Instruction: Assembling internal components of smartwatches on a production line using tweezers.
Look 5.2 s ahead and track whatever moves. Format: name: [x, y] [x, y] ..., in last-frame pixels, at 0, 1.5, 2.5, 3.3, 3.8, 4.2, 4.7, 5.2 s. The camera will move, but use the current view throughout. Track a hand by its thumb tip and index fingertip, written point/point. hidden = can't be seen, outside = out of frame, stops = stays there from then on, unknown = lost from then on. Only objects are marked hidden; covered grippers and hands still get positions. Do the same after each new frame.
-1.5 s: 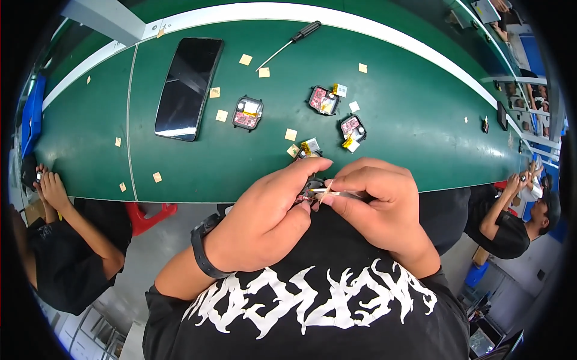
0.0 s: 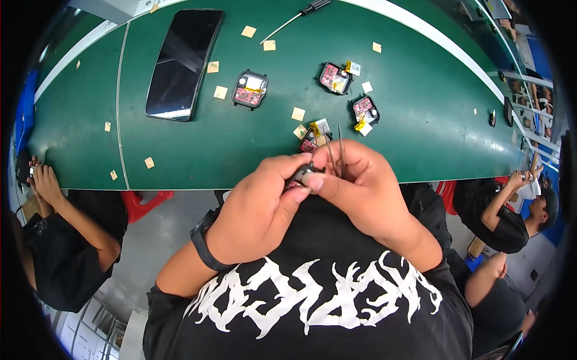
metal tweezers: [337, 155] [401, 135] [371, 172] [364, 175] [335, 162] [334, 167] [374, 165] [363, 181]
open black smartwatch case with battery: [305, 175] [171, 136] [72, 136] hidden hidden hidden hidden hidden
open black smartwatch case with battery: [365, 112] [363, 110] [338, 166] [311, 158] [305, 159] [296, 162] [302, 168] [306, 167]
tan adhesive backing square: hidden hidden hidden [313, 155] [310, 153] [310, 158] [379, 142] [356, 178]
left hand: [301, 191]/[305, 158] [164, 147]/[167, 121] [320, 174]/[332, 129] [295, 167]/[307, 131] [294, 170]/[305, 134] [279, 168]/[292, 141] [294, 177]/[298, 153] [300, 179]/[302, 160]
right hand: [309, 175]/[309, 168] [364, 140]/[379, 122] [344, 190]/[356, 139] [338, 184]/[378, 182] [341, 177]/[348, 167] [330, 183]/[339, 172] [328, 182]/[339, 175] [326, 184]/[329, 177]

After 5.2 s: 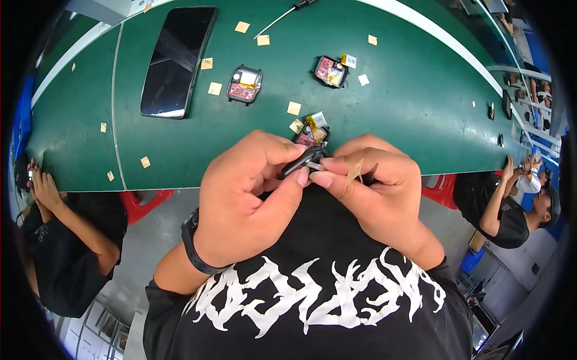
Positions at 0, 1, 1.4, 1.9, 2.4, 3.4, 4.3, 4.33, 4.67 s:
metal tweezers: [362, 175] [348, 137] [392, 208] [351, 244] [340, 245] [329, 247] [399, 118] [395, 112] [348, 61]
open black smartwatch case with battery: [303, 161] [302, 169] [309, 200] [322, 212] [322, 215] [318, 225] [169, 139] [139, 135] [78, 158]
tan adhesive backing square: [354, 172] hidden hidden [263, 132] stops
left hand: [297, 174]/[299, 155] [298, 183]/[305, 145] [286, 202]/[310, 152] [289, 216]/[325, 169] [285, 219]/[325, 168] [287, 223]/[321, 183] [157, 142]/[159, 118] [131, 143]/[131, 123] [73, 162]/[70, 157]
right hand: [324, 179]/[327, 172] [316, 165]/[321, 162] [353, 235]/[401, 195] [374, 227]/[377, 227] [358, 238]/[370, 235] [352, 242]/[358, 239] [365, 128]/[380, 107] [361, 123]/[377, 100] [335, 89]/[345, 52]

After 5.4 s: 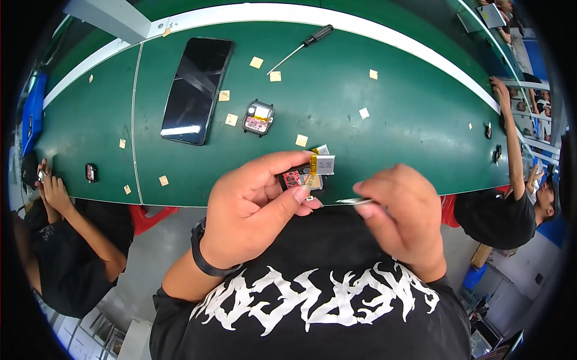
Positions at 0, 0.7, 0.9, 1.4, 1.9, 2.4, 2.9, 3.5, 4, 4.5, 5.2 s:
metal tweezers: [354, 202] [337, 200] [336, 208] [335, 219] [333, 214] [384, 206] [344, 234] [360, 215] [361, 205] [361, 179] [353, 180]
open black smartwatch case with battery: [302, 179] [313, 194] [312, 201] [307, 212] [309, 209] [305, 211] [300, 203] [303, 194] [314, 188] [313, 196] [313, 198]
tan adhesive backing square: [313, 181] [319, 193] [319, 200] [316, 209] [313, 207] [382, 186] [314, 245] [349, 226] [348, 207] [358, 151] [348, 149]
left hand: [305, 190]/[307, 153] [299, 193]/[316, 167] [300, 200]/[316, 174] [293, 207]/[316, 184] [296, 210]/[312, 185] [293, 206]/[306, 185] [302, 209]/[304, 192] [304, 200]/[306, 182] [308, 201]/[317, 173] [302, 211]/[313, 182] [305, 211]/[312, 176]
right hand: [356, 206]/[362, 185] [364, 213]/[363, 196] [359, 217]/[361, 205] [353, 227]/[357, 215] [356, 225]/[356, 216] [346, 218]/[354, 195] [334, 222]/[328, 206] [325, 215]/[334, 202] [329, 201]/[331, 190] [323, 199]/[333, 184] [325, 200]/[329, 190]

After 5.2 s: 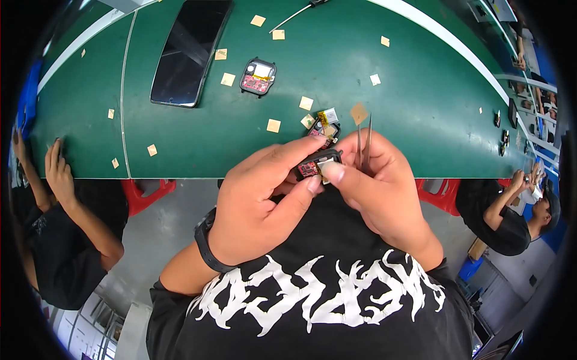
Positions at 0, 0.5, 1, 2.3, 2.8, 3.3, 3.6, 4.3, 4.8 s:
metal tweezers: [364, 148] [356, 175] [336, 157] [344, 145] [356, 171] [321, 164] [317, 171] [363, 142] [362, 181]
open black smartwatch case with battery: [318, 166] [313, 189] [281, 171] [82, 140] stops
open black smartwatch case with battery: [324, 132] [324, 132] [324, 132] [303, 154] [291, 158] [296, 165] [296, 168] [312, 170] [313, 172]
tan adhesive backing square: [359, 113] [344, 142] [325, 137] [335, 125] [317, 140] stops
tan adhesive backing square: [331, 130] [331, 130] hidden [309, 148] [304, 155] [299, 161] [297, 168] [348, 129] [352, 147]
left hand: [308, 183]/[317, 143] [302, 209]/[317, 168] [256, 186]/[266, 149] [313, 177]/[311, 147] [305, 166]/[313, 140] [304, 171]/[310, 159] [305, 179]/[315, 175] [310, 182]/[327, 153] [310, 176]/[322, 163]
right hand: [332, 169]/[336, 159] [330, 203]/[334, 183] [306, 191]/[321, 168] [321, 163]/[316, 142] [330, 179]/[359, 174] [336, 176]/[344, 167] [330, 183]/[337, 173] [336, 161]/[341, 159] [341, 192]/[332, 169]

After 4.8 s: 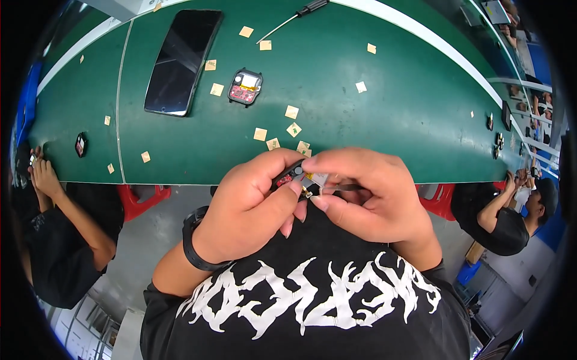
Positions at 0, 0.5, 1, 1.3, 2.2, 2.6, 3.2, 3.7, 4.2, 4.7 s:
metal tweezers: [345, 187] [363, 194] [356, 191] [360, 181] [321, 166] [317, 178] [359, 185] [336, 218] [320, 229] [312, 238]
open black smartwatch case with battery: [298, 178] [299, 184] [304, 176] [305, 177] [277, 192] [278, 194] [290, 192] [297, 194] [297, 207] [295, 214]
tan adhesive backing square: [335, 154] [338, 172] [341, 189] [348, 175] [311, 139] [298, 171] hidden hidden hidden [298, 177]
left hand: [295, 182]/[308, 170] [299, 191]/[307, 177] [300, 185]/[312, 168] [303, 192]/[314, 168] [281, 203]/[292, 169] [273, 201]/[282, 178] [263, 177]/[291, 176] [264, 170]/[294, 177] [271, 192]/[299, 191] [268, 201]/[299, 197]
right hand: [325, 198]/[315, 176] [323, 203]/[335, 190] [321, 189]/[327, 180] [316, 195]/[316, 190] [287, 187]/[298, 169] [295, 200]/[297, 199] [327, 194]/[337, 186] [347, 213]/[357, 201] [349, 215]/[350, 211] [342, 229]/[331, 220]

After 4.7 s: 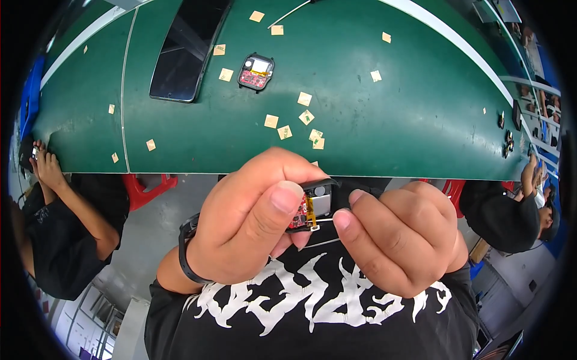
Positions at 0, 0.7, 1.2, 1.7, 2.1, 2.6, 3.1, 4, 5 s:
metal tweezers: [325, 230] [327, 230] [320, 230] [322, 231] [319, 236] [319, 231] [316, 235] [338, 223] [314, 243]
open black smartwatch case with battery: [311, 204] [314, 203] [312, 203] [310, 205] [311, 209] [308, 205] [307, 207] [303, 194] [299, 218]
left hand: [284, 189]/[313, 187] [292, 191]/[317, 186] [287, 187]/[313, 189] [290, 193]/[316, 190] [296, 186]/[315, 195] [293, 184]/[310, 191] [293, 183]/[311, 194] [292, 201]/[307, 173] [278, 234]/[303, 181]
right hand: [357, 222]/[348, 212] [359, 223]/[349, 210] [354, 226]/[340, 210] [356, 228]/[344, 213] [354, 231]/[346, 220] [351, 227]/[348, 217] [347, 229]/[346, 223] [371, 224]/[362, 203] [350, 230]/[337, 228]

